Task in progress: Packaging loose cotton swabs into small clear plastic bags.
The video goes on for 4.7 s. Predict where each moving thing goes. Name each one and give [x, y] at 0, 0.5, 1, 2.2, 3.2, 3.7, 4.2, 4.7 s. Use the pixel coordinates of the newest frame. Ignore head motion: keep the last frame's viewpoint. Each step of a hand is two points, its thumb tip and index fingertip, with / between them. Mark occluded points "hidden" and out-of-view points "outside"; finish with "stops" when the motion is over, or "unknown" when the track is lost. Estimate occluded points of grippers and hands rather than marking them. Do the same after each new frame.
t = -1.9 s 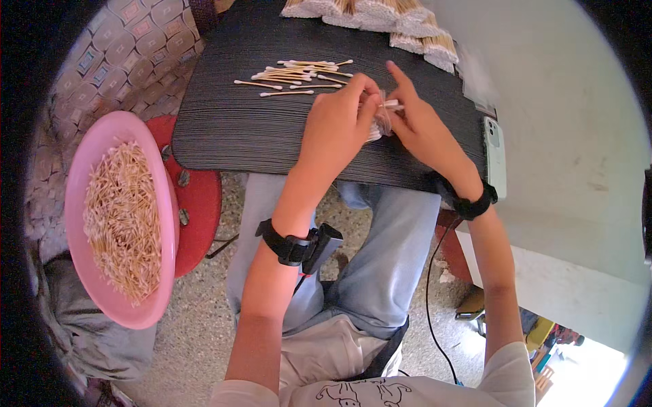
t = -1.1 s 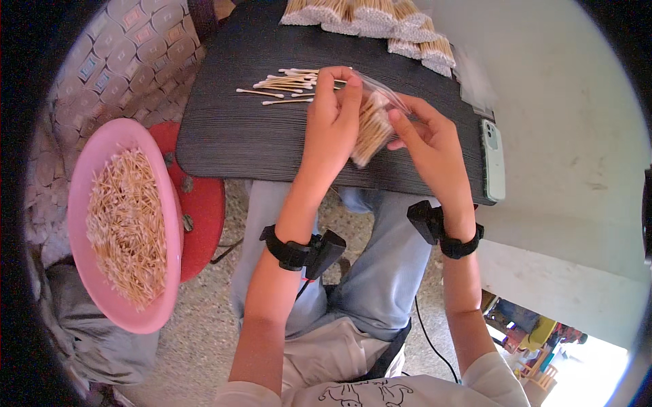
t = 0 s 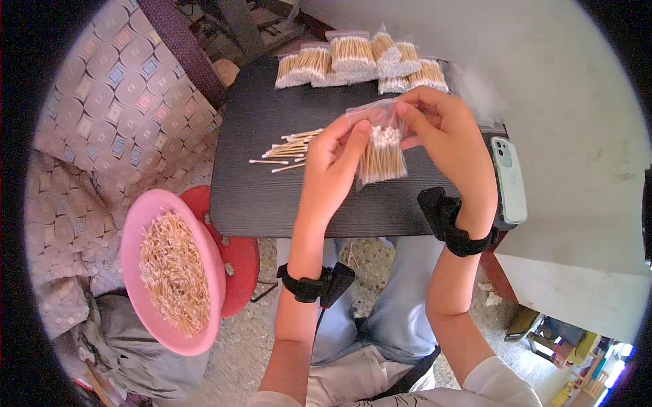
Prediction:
clear plastic bag of cotton swabs: [380, 146] [388, 130] [385, 129] [385, 139] [390, 142] [396, 140] [393, 143] [392, 144]
left hand: [369, 124]/[381, 113] [386, 118]/[386, 102] [374, 110]/[384, 111] [375, 117]/[367, 129] [372, 126]/[370, 127] [379, 129]/[376, 129] stops
right hand: [401, 105]/[396, 110] [407, 111]/[406, 109] [408, 112]/[405, 111] [393, 114]/[401, 108] [387, 129]/[393, 117] [393, 123]/[401, 116] [390, 128]/[399, 121] [396, 122]/[400, 122]

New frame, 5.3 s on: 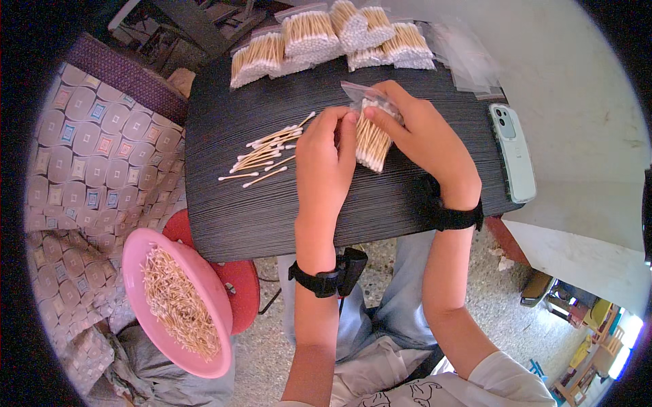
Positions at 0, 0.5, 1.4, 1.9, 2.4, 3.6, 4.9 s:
clear plastic bag of cotton swabs: [374, 130] [372, 130] [360, 135] [356, 134] [348, 138] [353, 150] [368, 154]
left hand: [354, 117]/[349, 115] [357, 118]/[352, 119] [350, 115]/[345, 117] [347, 114]/[343, 108] [331, 117]/[331, 112] [309, 102]/[325, 130] [280, 167]/[242, 137]
right hand: [369, 111]/[377, 96] [367, 118]/[373, 98] [368, 109]/[373, 102] [370, 111]/[365, 90] [350, 156]/[344, 106] [352, 116]/[364, 104] [381, 100]/[389, 99]

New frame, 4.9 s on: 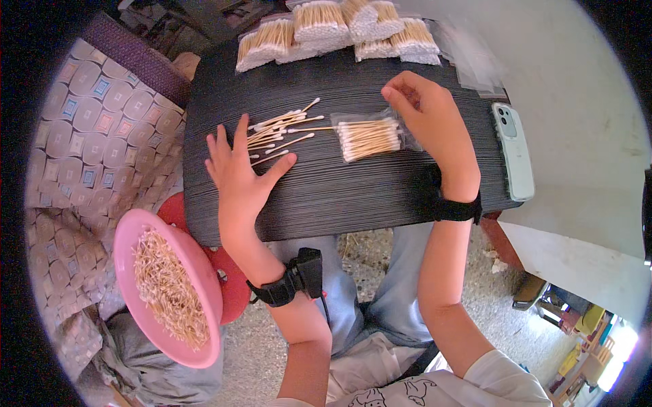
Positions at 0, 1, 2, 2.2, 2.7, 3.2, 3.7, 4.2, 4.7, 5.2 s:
small bunch of cotton swabs: [269, 130] [285, 128] [248, 113] [309, 103] [368, 101] [366, 102] [374, 105] [380, 108] [384, 122] [379, 112]
left hand: [282, 152]/[244, 120] [288, 135]/[283, 123] [256, 118]/[259, 112] [309, 114]/[315, 107] [365, 120]/[356, 114] [371, 116]/[364, 108] [379, 117]/[375, 108] [382, 117]/[376, 107] [379, 106]/[380, 115] [367, 103]/[375, 120]
right hand: [387, 91]/[395, 91] [381, 103]/[383, 102] [374, 101]/[380, 92] [351, 113]/[351, 70] [360, 96]/[351, 69] [359, 97]/[350, 89] [365, 92]/[345, 69] [379, 97]/[377, 95] [374, 82]/[382, 95] [378, 110]/[374, 104]

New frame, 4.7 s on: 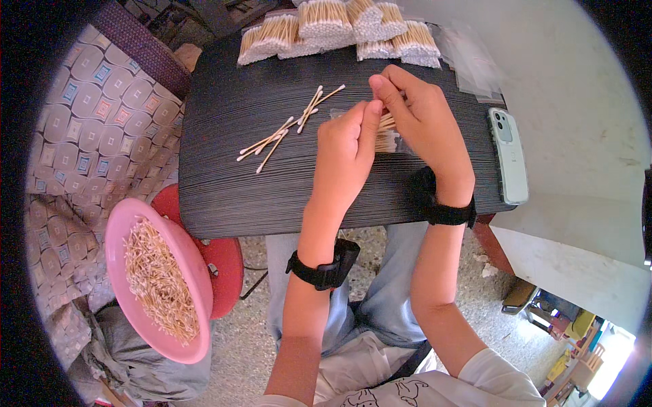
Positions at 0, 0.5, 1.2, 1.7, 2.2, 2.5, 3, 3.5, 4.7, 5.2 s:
clear plastic bag of cotton swabs: [384, 140] [384, 140] [384, 140] [384, 130] [377, 131] [372, 133] [367, 127] [364, 127] [352, 124] [348, 127]
small bunch of cotton swabs: [383, 121] [379, 111] [404, 115] [450, 122] [444, 125] [441, 125] [431, 117] [422, 111] [389, 101] [378, 104]
left hand: [379, 104]/[379, 114] [368, 101]/[373, 119] [382, 102]/[383, 108] [423, 150]/[400, 131] [404, 143]/[397, 136] [398, 141]/[395, 138] [395, 127]/[388, 127] [392, 121]/[384, 120] [376, 112]/[368, 110] [377, 108]/[368, 107]
right hand: [376, 80]/[383, 94] [378, 109]/[375, 102] [424, 108]/[418, 105] [458, 114]/[457, 113] [451, 119]/[449, 118] [449, 118]/[446, 119] [444, 110]/[440, 109] [433, 104]/[432, 104] [395, 94]/[395, 97] [384, 96]/[387, 96]

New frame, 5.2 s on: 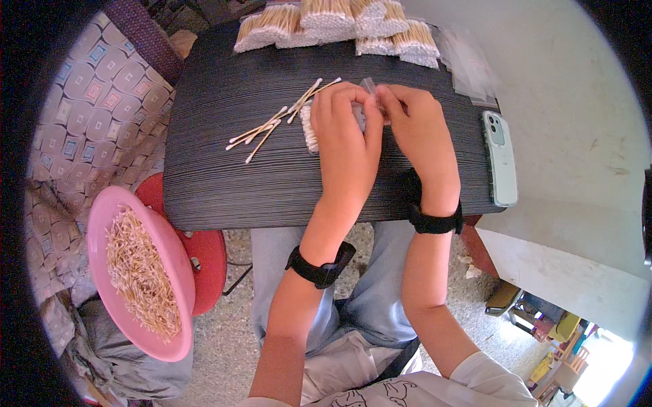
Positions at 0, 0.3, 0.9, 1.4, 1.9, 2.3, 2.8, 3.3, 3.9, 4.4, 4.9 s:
clear plastic bag of cotton swabs: [344, 119] [339, 118] [331, 123] [359, 110] [366, 114] [367, 108] [379, 125] stops
left hand: [373, 104]/[363, 101] [368, 101]/[359, 100] [373, 112]/[363, 102] [356, 96]/[352, 98] [364, 98]/[367, 97] [378, 108]/[365, 88] [403, 135]/[397, 108] [398, 134]/[398, 115] [399, 134]/[398, 118] stops
right hand: [380, 92]/[382, 93] [404, 99]/[396, 92] [360, 107]/[364, 88] [383, 93]/[376, 89] [375, 104]/[374, 106] [386, 95]/[384, 96] [452, 294]/[436, 285] outside outside outside [396, 393]/[375, 385]

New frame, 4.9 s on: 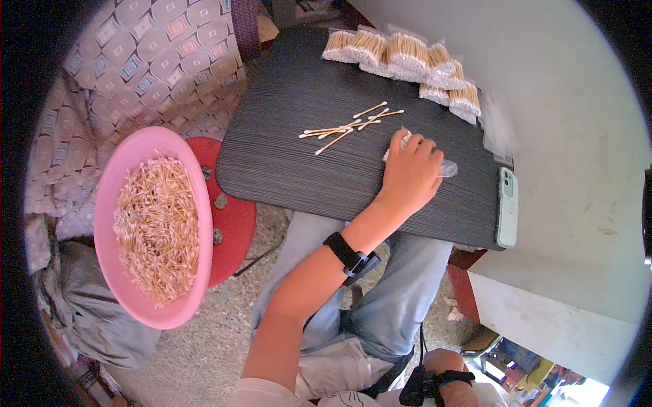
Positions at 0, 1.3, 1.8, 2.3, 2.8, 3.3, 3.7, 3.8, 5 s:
small bunch of cotton swabs: [350, 124] [350, 124] [350, 124] [350, 133] [349, 102] [372, 109] [373, 113] [369, 111] [438, 132]
left hand: [435, 173]/[437, 159] [457, 174]/[452, 146] [346, 139]/[327, 107] [332, 143]/[325, 137] [341, 106]/[334, 108] [370, 120]/[361, 107] [370, 119]/[358, 115] [366, 119]/[353, 114] [429, 127]/[432, 147]
right hand: [410, 384]/[391, 375] [431, 353]/[422, 334] [473, 214]/[481, 177] [471, 193]/[481, 148] [463, 215]/[477, 161] [456, 217]/[458, 177] [449, 215]/[452, 191] [447, 214]/[451, 191] [449, 149]/[471, 101]

